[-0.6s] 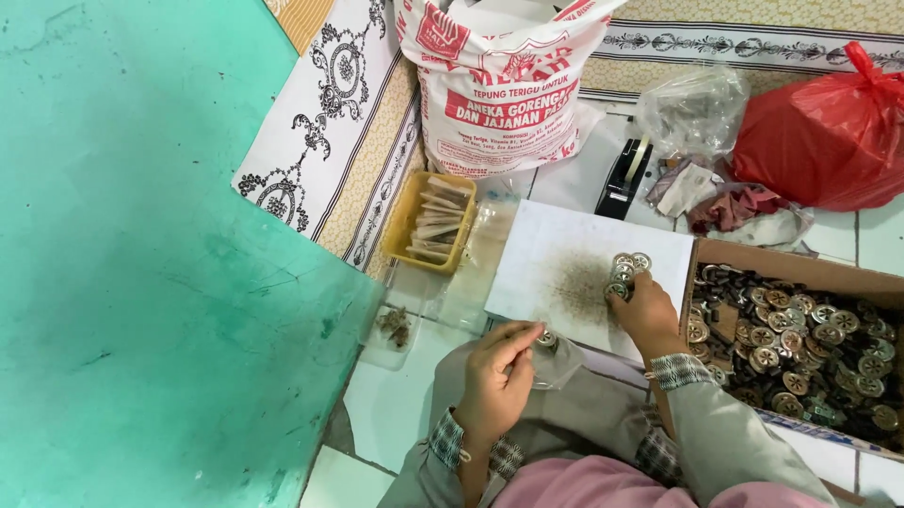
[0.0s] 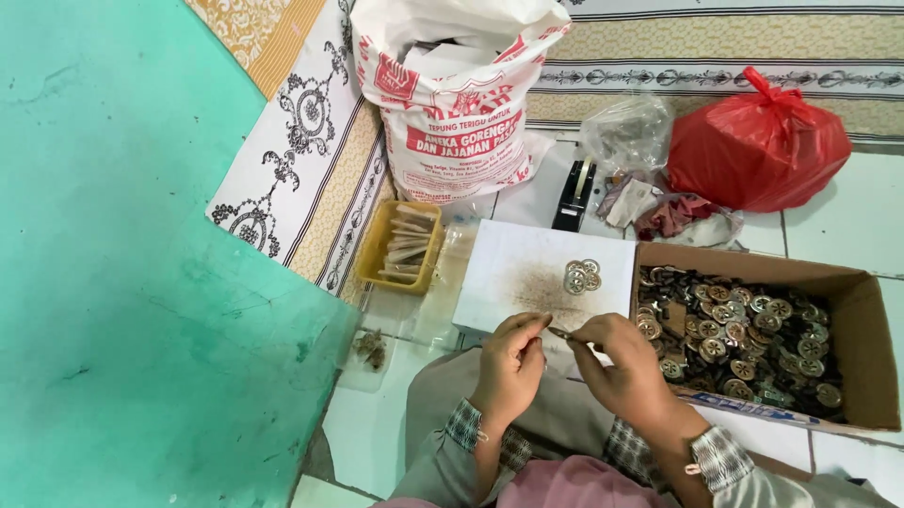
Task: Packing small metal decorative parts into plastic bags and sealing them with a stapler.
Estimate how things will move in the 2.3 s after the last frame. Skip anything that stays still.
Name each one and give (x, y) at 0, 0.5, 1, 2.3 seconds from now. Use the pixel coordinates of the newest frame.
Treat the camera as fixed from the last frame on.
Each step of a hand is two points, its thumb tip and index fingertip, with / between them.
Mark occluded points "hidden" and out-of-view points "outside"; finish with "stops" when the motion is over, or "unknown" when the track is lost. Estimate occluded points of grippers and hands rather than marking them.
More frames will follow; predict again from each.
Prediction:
small clear plastic bag: (559, 353) (556, 328) (530, 323) (553, 313)
round metal decorative part: (559, 333) (561, 329) (532, 318) hidden
round metal decorative part: (573, 284) (573, 284) (576, 276) (553, 319)
left hand: (537, 343)/(548, 317) (530, 326)/(541, 300) (508, 321)/(517, 297) (527, 310)/(537, 284)
right hand: (579, 346)/(582, 335) (620, 312)/(622, 306) (572, 289)/(586, 273) (624, 297)/(626, 290)

